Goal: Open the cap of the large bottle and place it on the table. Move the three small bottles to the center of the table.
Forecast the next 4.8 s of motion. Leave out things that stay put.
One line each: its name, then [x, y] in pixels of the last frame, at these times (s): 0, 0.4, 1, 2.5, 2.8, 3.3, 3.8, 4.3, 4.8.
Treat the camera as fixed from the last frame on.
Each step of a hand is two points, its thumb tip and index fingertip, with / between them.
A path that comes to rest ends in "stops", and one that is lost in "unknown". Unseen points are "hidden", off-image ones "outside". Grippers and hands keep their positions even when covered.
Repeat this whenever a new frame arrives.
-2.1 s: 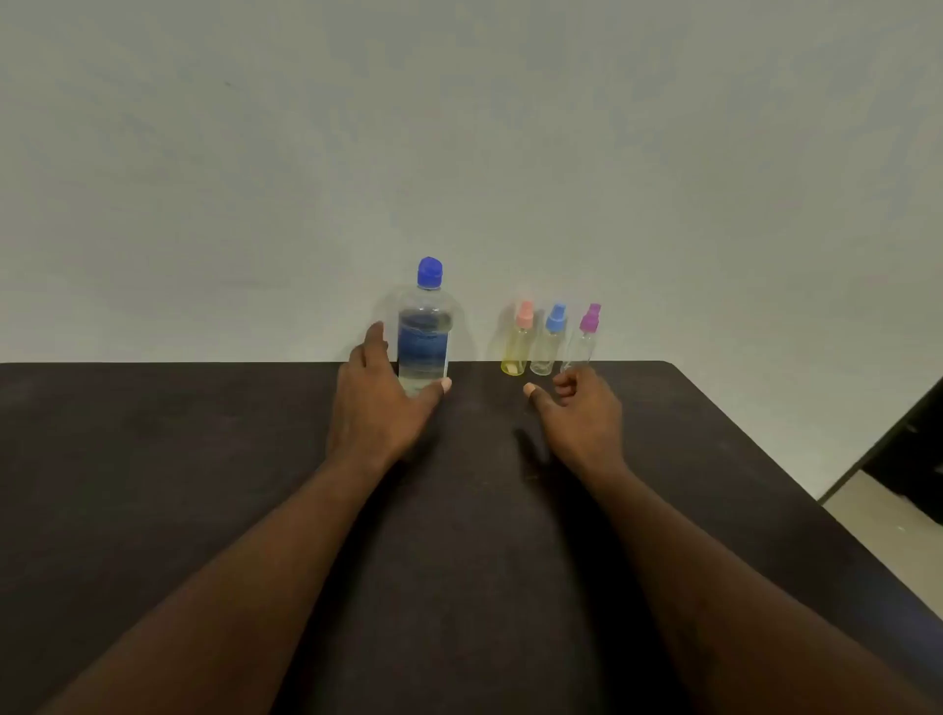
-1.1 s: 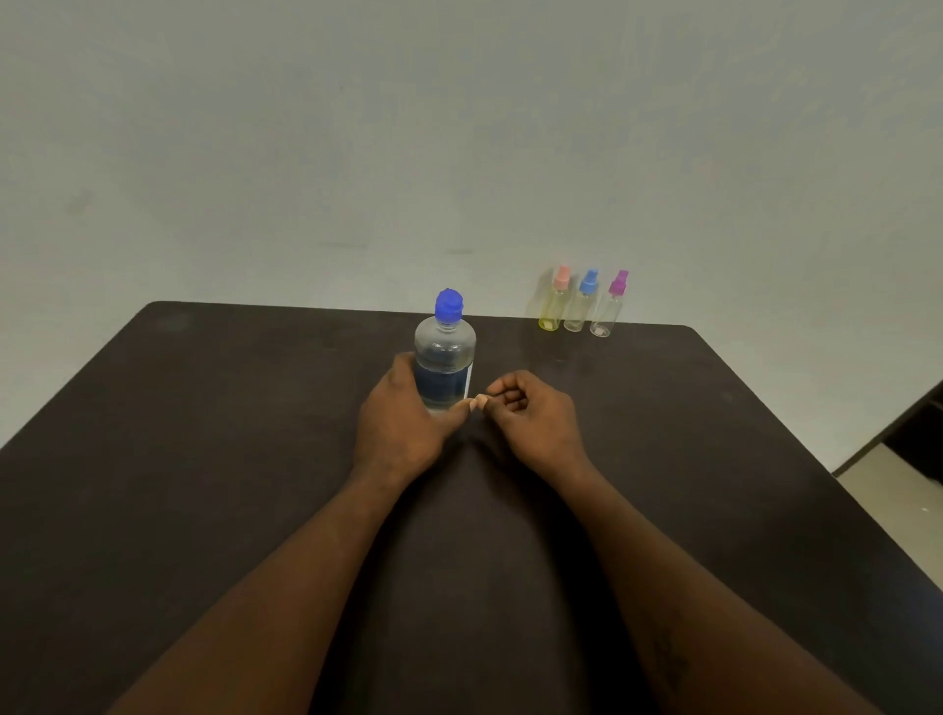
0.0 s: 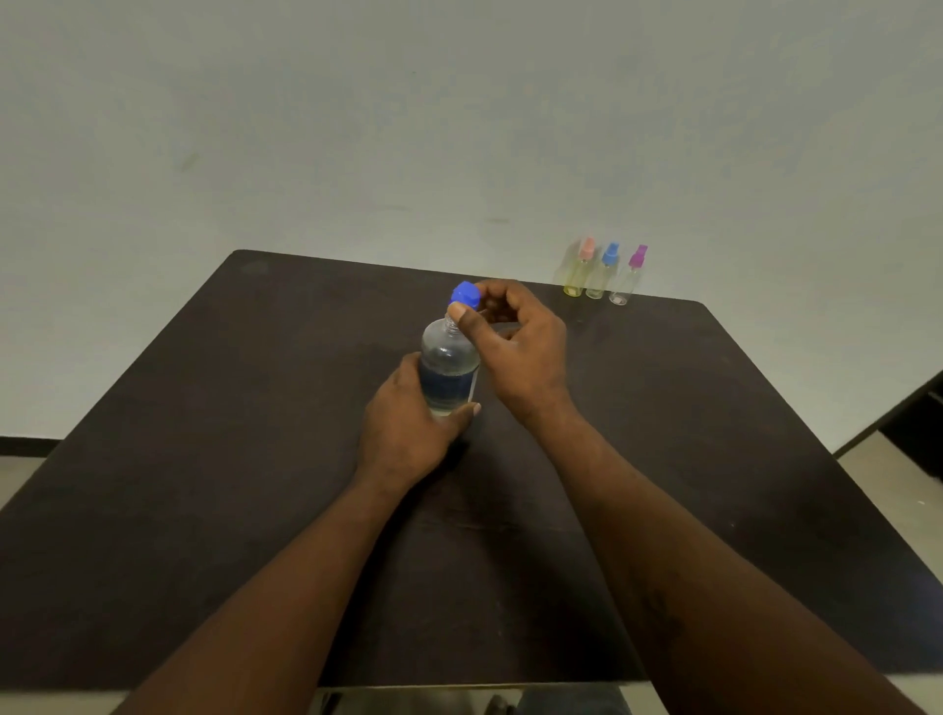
large clear bottle with blue label: [448, 367] [426, 362] [405, 364] hidden hidden [401, 373] stops
dark blue screw cap: [466, 295] [491, 355] [441, 376] hidden hidden [436, 378] stops
small yellowish bottle: [578, 277] [578, 277] [578, 277] [591, 273] [590, 281] [574, 354] [561, 423] [587, 398] [570, 404]
pink spray cap with tube: [586, 249] [586, 249] [586, 249] [598, 252] [599, 259] [588, 322] [575, 389] [608, 368] [585, 372]
small spray bottle with blue cap: [603, 271] [603, 271] [603, 271] [608, 268] [606, 272] [602, 346] [592, 410] [617, 389] [602, 391]
small spray bottle with purple cap: [629, 276] [629, 276] [629, 276] [627, 271] [624, 278] [630, 349] [623, 420] [646, 397] [638, 398]
left hand: [479, 403]/[435, 360] [452, 404]/[405, 360] [435, 401]/[379, 362] [611, 278]/[589, 257] [605, 289]/[600, 271] [600, 368]/[591, 338] [593, 442]/[573, 406] [624, 416]/[592, 386] [608, 420]/[583, 394]
right hand: [458, 309]/[472, 300] [483, 357]/[503, 355] [431, 388]/[434, 355] [607, 281]/[628, 266] [602, 285]/[609, 275] [600, 362]/[611, 337] [589, 435]/[600, 397] [616, 419]/[627, 377] [604, 422]/[625, 390]

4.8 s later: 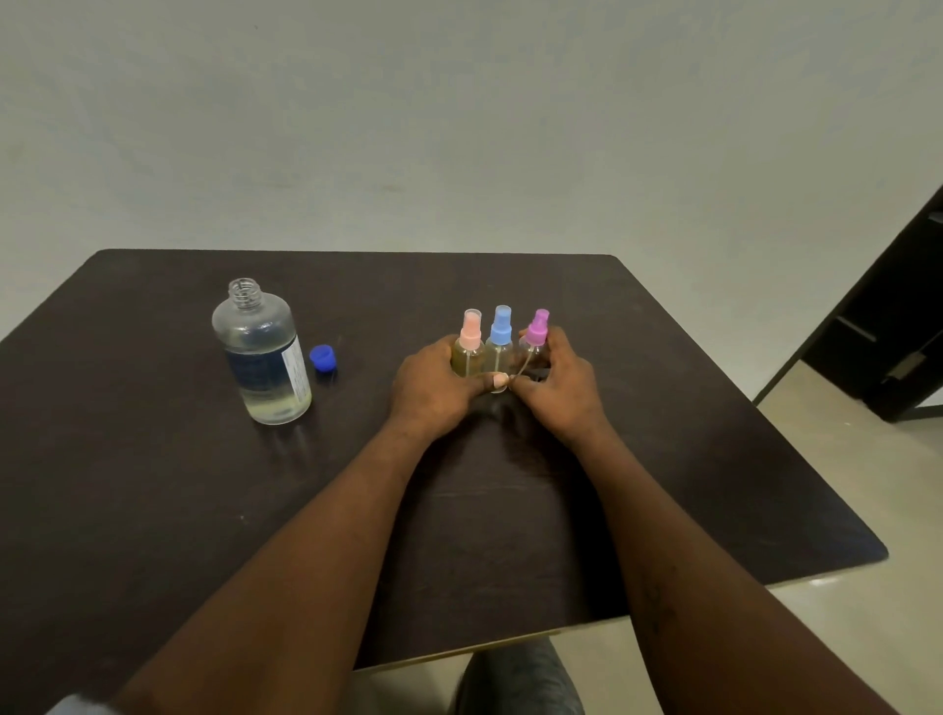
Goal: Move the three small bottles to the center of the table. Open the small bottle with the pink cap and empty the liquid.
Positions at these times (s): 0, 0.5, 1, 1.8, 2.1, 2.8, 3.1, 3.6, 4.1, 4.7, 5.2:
small yellowish bottle: [467, 366] [459, 369] [427, 401] [297, 439] [307, 433] [320, 435] stops
pink spray cap with tube: [470, 329] [463, 333] [431, 363] [311, 383] [322, 380] [342, 384] [337, 385] [340, 383] [340, 379] [348, 376] [346, 374]
left hand: [505, 377]/[481, 354] [501, 385]/[474, 366] [471, 416]/[445, 385] [365, 452]/[327, 413] [368, 447]/[336, 411] [369, 452]/[343, 411] [370, 450]/[341, 412] [374, 450]/[343, 408] [368, 445]/[340, 401] [371, 448]/[340, 407] [371, 448]/[339, 409]
right hand: [504, 379]/[522, 344] [506, 382]/[535, 327] [528, 385]/[584, 338] [370, 405]/[377, 396] [354, 390]/[360, 375] [330, 403]/[349, 391] [334, 397]/[334, 386] [324, 402]/[355, 386] [322, 400]/[352, 387] [339, 395]/[350, 385] [342, 392]/[349, 382]

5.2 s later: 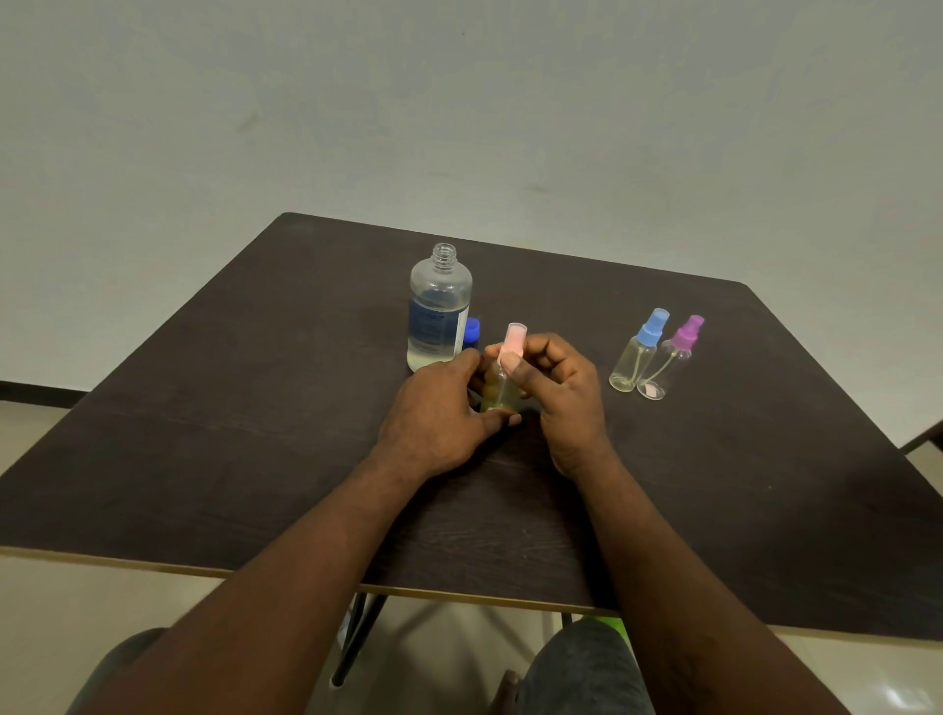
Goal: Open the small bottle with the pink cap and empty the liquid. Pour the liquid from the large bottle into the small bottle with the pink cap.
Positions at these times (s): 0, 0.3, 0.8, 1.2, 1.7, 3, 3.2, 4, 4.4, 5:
large clear bottle with blue label: [439, 308] [439, 308] [439, 308] [439, 308] [439, 308] [439, 308] [439, 308] [439, 308] [439, 311] [463, 321]
small yellowish bottle: [501, 388] [500, 387] [503, 386] [491, 378] [486, 372] [491, 374] [497, 377] [496, 380] [512, 363] [519, 348]
pink spray cap with tube: [513, 342] [514, 341] [544, 325] [606, 312] [504, 312] [505, 300] stops
left hand: [518, 414]/[492, 374] [517, 414]/[491, 373] [520, 416]/[491, 378] [506, 402]/[481, 376] [499, 398]/[472, 366] [508, 398]/[481, 368] [507, 406]/[490, 367] [424, 344]/[382, 298] [470, 344]/[426, 289] [467, 360]/[440, 291]
right hand: [508, 357]/[510, 350] [503, 357]/[511, 349] [529, 338]/[527, 331] [596, 319]/[605, 319] [508, 323]/[519, 303] [523, 386]/[515, 366] [507, 387]/[510, 358] [482, 399]/[500, 361] [495, 377]/[518, 344] [506, 363]/[528, 329]

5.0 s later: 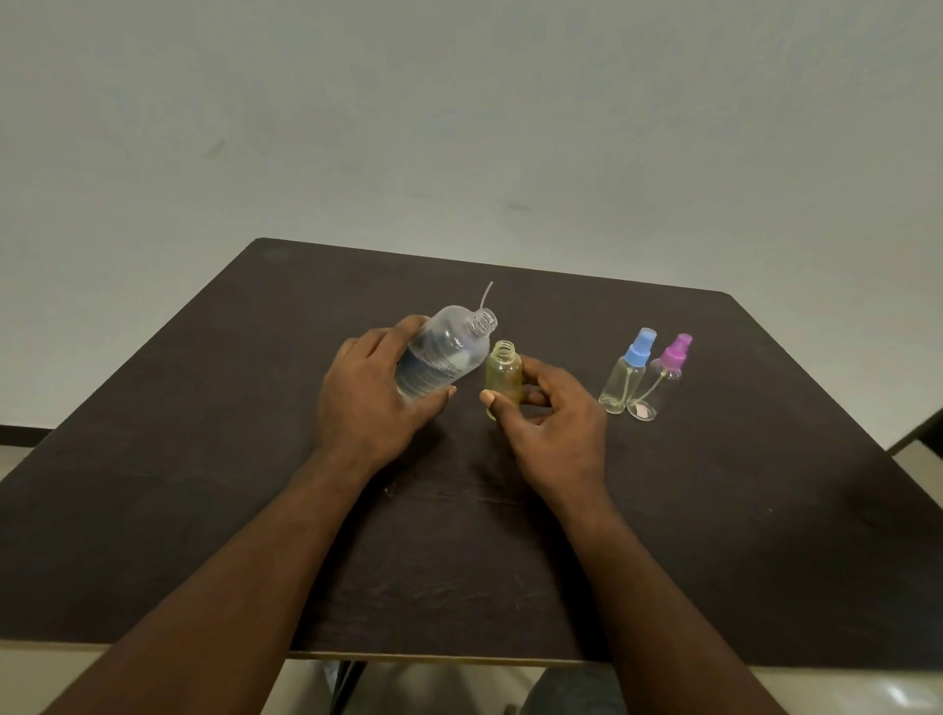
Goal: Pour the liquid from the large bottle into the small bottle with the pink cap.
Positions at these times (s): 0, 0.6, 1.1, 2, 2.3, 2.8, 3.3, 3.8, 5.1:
large clear bottle with blue label: [442, 352] [433, 355] [427, 353] [425, 348] stops
left hand: [449, 390]/[417, 320] [427, 383]/[413, 317] [403, 384]/[411, 312] [397, 379]/[411, 305] [400, 377]/[410, 305] [401, 376]/[414, 302] [398, 373]/[410, 301] [394, 372]/[410, 300] [391, 365]/[412, 297]

